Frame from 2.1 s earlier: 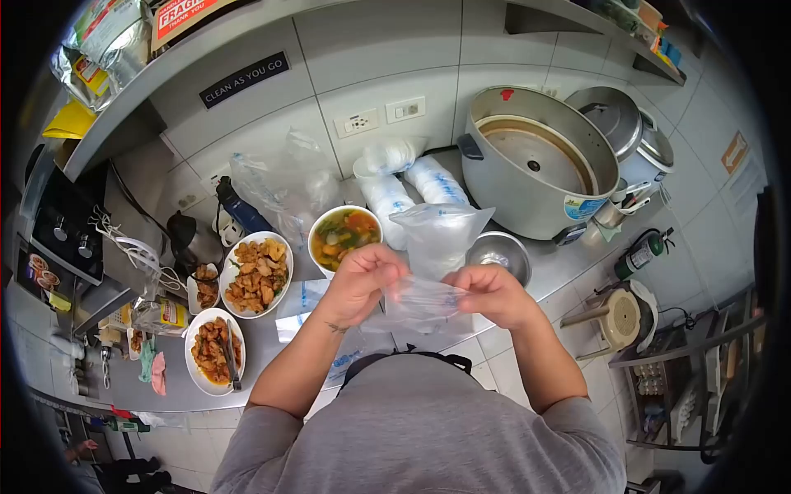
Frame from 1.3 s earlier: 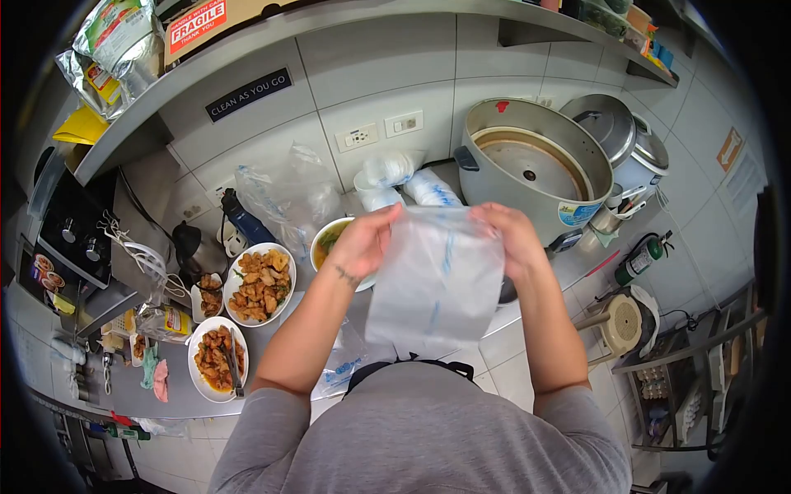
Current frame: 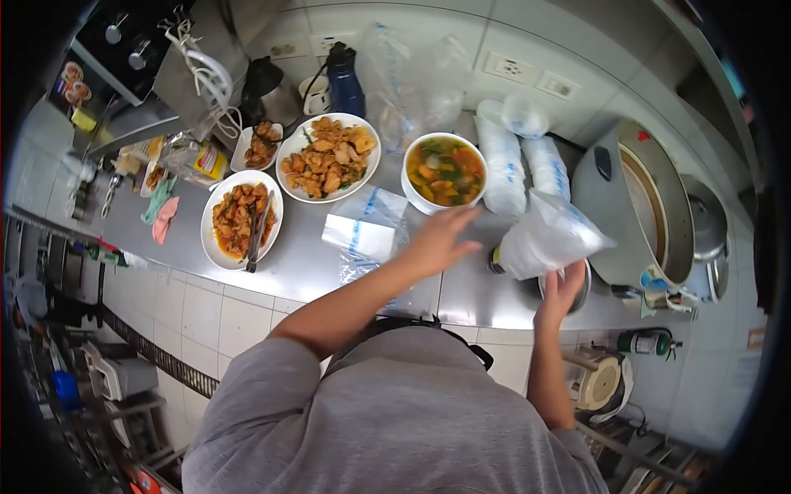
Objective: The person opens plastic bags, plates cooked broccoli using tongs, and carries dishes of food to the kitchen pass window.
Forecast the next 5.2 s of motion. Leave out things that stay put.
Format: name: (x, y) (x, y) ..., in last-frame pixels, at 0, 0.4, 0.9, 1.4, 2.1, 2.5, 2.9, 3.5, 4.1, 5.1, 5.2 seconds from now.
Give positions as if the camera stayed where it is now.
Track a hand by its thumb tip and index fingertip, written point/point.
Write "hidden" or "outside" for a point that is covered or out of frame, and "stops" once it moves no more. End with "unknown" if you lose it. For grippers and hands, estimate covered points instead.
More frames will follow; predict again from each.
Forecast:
clear plastic bag: (366, 224) (361, 232) (349, 227) (445, 252) (562, 332) (559, 252) (579, 247) (578, 236) (578, 236) hidden hidden
clear plastic bag: hidden hidden hidden hidden hidden hidden hidden hidden (536, 318) (565, 246) (563, 231)
left hand: (473, 241)/(473, 213) (354, 263)/(362, 257) (351, 214)/(346, 190) (436, 223)/(437, 208) (539, 280)/(537, 275) (538, 194)/(545, 196) (536, 225)/(541, 201) (517, 232)/(517, 209) (540, 307)/(552, 286) (539, 222)/(538, 213) (538, 223)/(537, 213)
right hand: (552, 267)/(576, 254) (381, 224)/(383, 209) (377, 220)/(382, 212) (491, 248)/(492, 246) (610, 315)/(600, 312) (601, 235)/(596, 231) (591, 261)/(608, 225) (553, 274)/(586, 254) (559, 312)/(560, 311) (570, 259)/(571, 258) (564, 262)/(567, 259)

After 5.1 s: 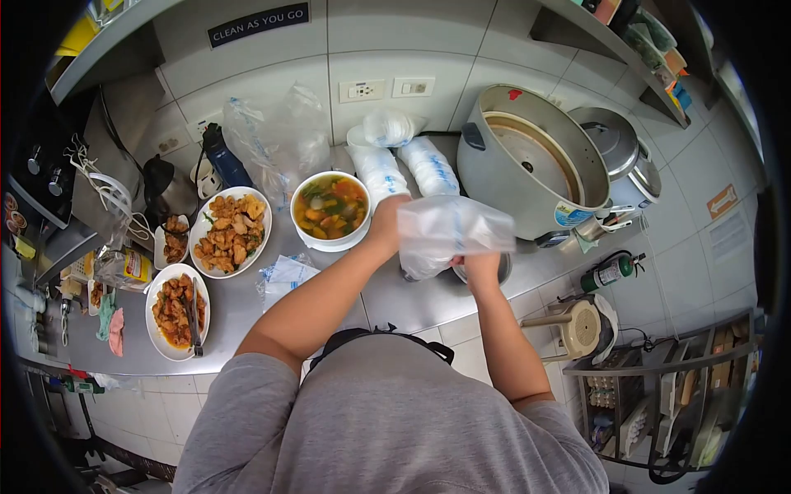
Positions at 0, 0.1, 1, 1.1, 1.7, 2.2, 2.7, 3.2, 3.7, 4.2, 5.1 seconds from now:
clear plastic bag: (452, 228) (445, 216) (438, 214) (438, 214) (438, 214) (438, 214) (438, 214) (438, 214) (438, 214) hidden hidden
clear plastic bag: hidden hidden (283, 286) (300, 287) (264, 306) (226, 277) (235, 286) (375, 297) (458, 316) (435, 233) (438, 223)
left hand: (419, 219)/(417, 211) (418, 220)/(416, 212) (344, 276)/(346, 259) (294, 290)/(296, 274) (268, 322)/(271, 318) (225, 254)/(228, 245) (227, 239)/(221, 224) (359, 243)/(361, 255) (413, 254)/(404, 273) (396, 223)/(391, 226) (420, 263)/(398, 234)
right hand: (464, 238)/(464, 236) (459, 243)/(462, 238) (432, 256)/(462, 234) (427, 287)/(439, 276) (281, 287)/(287, 282) (267, 252)/(266, 241) (320, 250)/(326, 248) (468, 280)/(457, 294) (497, 304)/(491, 306) (469, 227)/(469, 222) (437, 265)/(472, 221)

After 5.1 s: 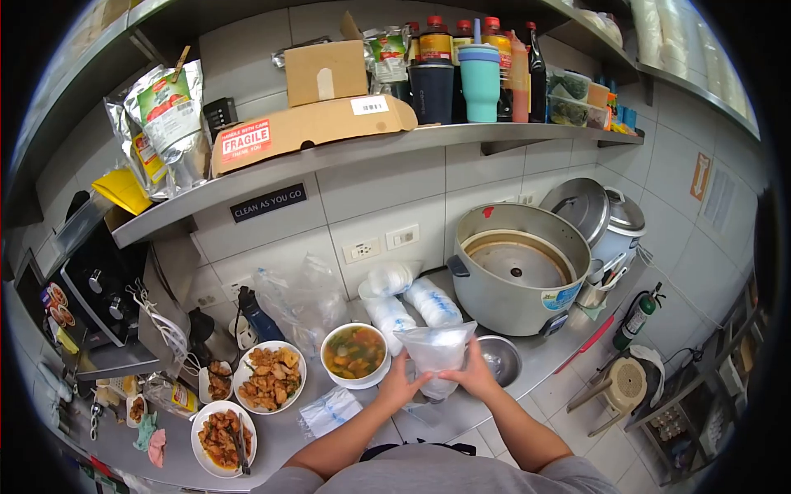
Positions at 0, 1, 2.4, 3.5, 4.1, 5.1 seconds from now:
clear plastic bag: hidden (437, 415) (447, 342) (436, 346) stops
clear plastic bag: hidden hidden hidden (332, 413) (308, 420) (418, 405)
left hand: (429, 381)/(409, 362) (424, 401)/(418, 407) (427, 370)/(429, 345) (325, 422)/(318, 414) (294, 409)/(289, 404) (382, 371)/(389, 377)
right hand: (439, 378)/(462, 338) (457, 391)/(458, 395) (449, 367)/(450, 345) (451, 408)/(460, 393) (319, 399)/(323, 395) (465, 372)/(462, 369)

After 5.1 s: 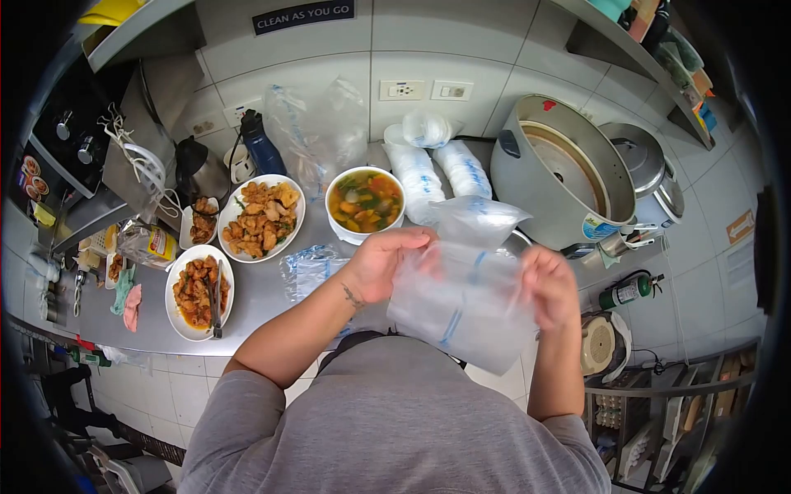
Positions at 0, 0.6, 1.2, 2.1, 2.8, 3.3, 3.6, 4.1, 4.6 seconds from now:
clear plastic bag: (462, 303) (468, 233) (478, 232) (491, 231) hidden hidden hidden hidden hidden
clear plastic bag: hidden hidden hidden (479, 309) (487, 275) (475, 228) (492, 225) (480, 233) (480, 233)
clear plastic bag: hidden hidden hidden hidden hidden hidden hidden (322, 283) (307, 257)
left hand: (421, 239)/(428, 250) (431, 214)/(431, 202) (464, 254)/(451, 227) (471, 303)/(468, 301) (442, 219)/(451, 221) (463, 261)/(454, 227) (492, 248)/(475, 204) (405, 272)/(399, 244) (302, 271)/(296, 268)
right hand: (526, 275)/(521, 269) (506, 230)/(509, 207) (474, 254)/(477, 215) (498, 297)/(501, 295) (521, 220)/(511, 220) (475, 263)/(481, 234) (483, 245)/(491, 207) (470, 283)/(481, 271) (319, 267)/(324, 224)

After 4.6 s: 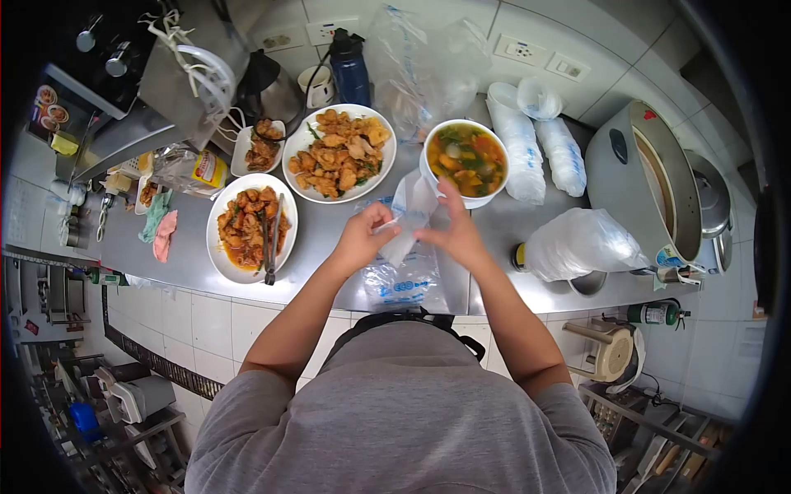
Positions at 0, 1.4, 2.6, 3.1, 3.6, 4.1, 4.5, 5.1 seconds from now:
clear plastic bag: (408, 216) (395, 240) (633, 352) (643, 337) (607, 265) (618, 250) (680, 299) (680, 299)
clear plastic bag: hidden hidden hidden hidden hidden hidden (572, 347) (595, 321)
left hand: (396, 230)/(389, 225) (326, 215)/(316, 172) (611, 320)/(606, 315) (611, 273)/(603, 275) (550, 221)/(552, 209) (571, 257)/(566, 223) (606, 295)/(609, 232) (602, 296)/(613, 285)
right hand: (418, 230)/(435, 182) (466, 252)/(463, 243) (637, 313)/(633, 313) (667, 288)/(661, 288) (627, 266)/(638, 234) (614, 273)/(632, 226) (637, 329)/(669, 287) (626, 303)/(631, 291)

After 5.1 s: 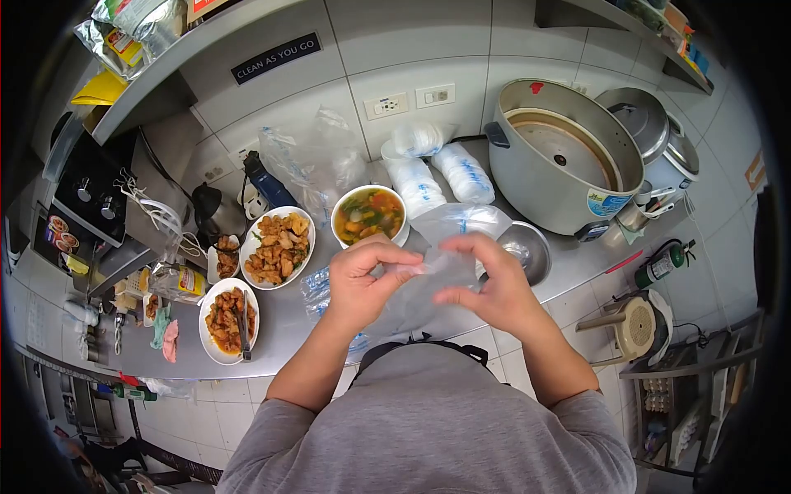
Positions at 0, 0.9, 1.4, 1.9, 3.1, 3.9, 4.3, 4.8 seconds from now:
clear plastic bag: (414, 294) (436, 319) (487, 309) (459, 235) (467, 222) (470, 241) (465, 240) (517, 53)
stack of nested plastic bags: (459, 237) (459, 237) (459, 237) (459, 237) (459, 237) (468, 247) (463, 249) (501, 94)
left hand: (415, 271)/(414, 257) (440, 274)/(440, 281) (423, 257)/(429, 269) (440, 218)/(440, 213) (465, 246)/(451, 211) (467, 283)/(456, 245) (460, 291)/(453, 261) (461, 291)/(444, 244)
right hand: (446, 266)/(450, 252) (483, 280)/(472, 267) (522, 244)/(513, 242) (489, 220)/(484, 220) (475, 234)/(476, 218) (454, 277)/(478, 236) (446, 273)/(473, 240) (477, 149)/(495, 127)

